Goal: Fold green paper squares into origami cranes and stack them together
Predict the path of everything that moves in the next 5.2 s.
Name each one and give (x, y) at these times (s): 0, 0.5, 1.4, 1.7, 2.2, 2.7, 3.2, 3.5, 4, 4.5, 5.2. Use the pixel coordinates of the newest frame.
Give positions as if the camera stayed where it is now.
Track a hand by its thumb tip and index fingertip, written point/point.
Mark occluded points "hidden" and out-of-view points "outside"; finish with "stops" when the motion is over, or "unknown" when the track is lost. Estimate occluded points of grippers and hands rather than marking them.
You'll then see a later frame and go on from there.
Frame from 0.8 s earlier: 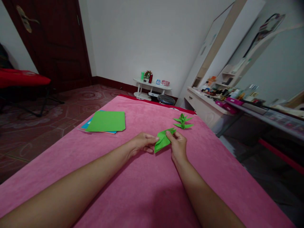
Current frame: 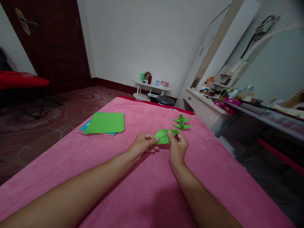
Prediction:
partly folded green origami paper: (163, 136) (155, 130) (154, 148) (154, 149) (154, 150) (154, 151) (153, 152) (153, 153) (151, 153) (153, 141) (151, 145)
left hand: (162, 139)/(159, 142) (152, 125)/(149, 121) (162, 140)/(161, 140) (162, 140)/(160, 143) (161, 138)/(157, 145) (162, 139)/(157, 146) (162, 146)/(159, 147) (162, 147)/(158, 149) (160, 149)/(156, 151) (155, 145)/(155, 142) (149, 139)/(149, 139)
right hand: (170, 132)/(171, 138) (162, 134)/(161, 136) (161, 135)/(162, 133) (161, 137)/(162, 135) (160, 138)/(160, 136) (161, 138)/(162, 138) (161, 138)/(161, 137) (161, 138)/(163, 139) (161, 140)/(161, 140) (164, 136)/(166, 141) (165, 145)/(164, 148)

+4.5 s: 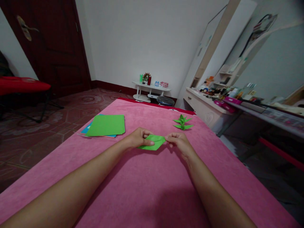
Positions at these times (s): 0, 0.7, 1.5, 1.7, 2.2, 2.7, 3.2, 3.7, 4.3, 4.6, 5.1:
partly folded green origami paper: (154, 142) (152, 146) (155, 147) (156, 147) (155, 147) (157, 148) (154, 146) (152, 142) (153, 144) (155, 138) (150, 148)
left hand: (156, 146)/(156, 143) (150, 140)/(150, 140) (153, 148)/(156, 146) (153, 149)/(158, 146) (152, 148)/(154, 149) (154, 148)/(155, 148) (154, 149)/(156, 135) (152, 137)/(150, 140) (148, 138)/(147, 140) (149, 139)/(149, 131) (151, 139)/(150, 144)
right hand: (165, 137)/(167, 142) (166, 146)/(166, 148) (165, 147)/(166, 148) (166, 148)/(167, 147) (150, 145)/(158, 131) (161, 157)/(167, 144) (157, 147)/(159, 145) (155, 144)/(158, 144) (155, 142)/(156, 144) (159, 137)/(158, 139) (152, 139)/(152, 138)

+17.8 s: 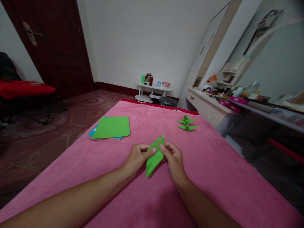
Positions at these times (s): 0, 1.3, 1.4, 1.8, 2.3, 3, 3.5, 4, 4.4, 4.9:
partly folded green origami paper: (155, 156) (163, 153) (163, 152) (159, 146) (156, 161) (162, 161) (158, 161) (161, 157) (160, 149) (160, 157)
left hand: (158, 149)/(158, 154) (164, 162)/(160, 169) (163, 160)/(159, 167) (151, 149)/(150, 151) unknown
right hand: (161, 147)/(162, 151) (168, 144)/(169, 149) (169, 144)/(169, 148) (167, 145)/(167, 144) (171, 163)/(162, 165) (180, 163)/(171, 156) (163, 156)/(164, 154) (164, 159)/(165, 146) (160, 147)/(160, 147) (158, 156)/(160, 146)

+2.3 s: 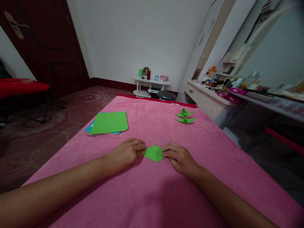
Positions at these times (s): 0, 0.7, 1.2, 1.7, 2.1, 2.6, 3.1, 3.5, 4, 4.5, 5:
partly folded green origami paper: (154, 153) (160, 153) (157, 153) (159, 150) (158, 141) (158, 149) (156, 151) (154, 151) (152, 153) (152, 149) (155, 146)
right hand: (169, 155)/(161, 157) (177, 155)/(169, 148) (161, 149)/(162, 147) (162, 151)/(163, 139) (158, 140)/(158, 140) (156, 149)/(158, 139) (154, 151)/(156, 140) (152, 152)/(154, 141) (153, 150)/(154, 144) (157, 145)/(159, 151) (153, 165)/(155, 144)

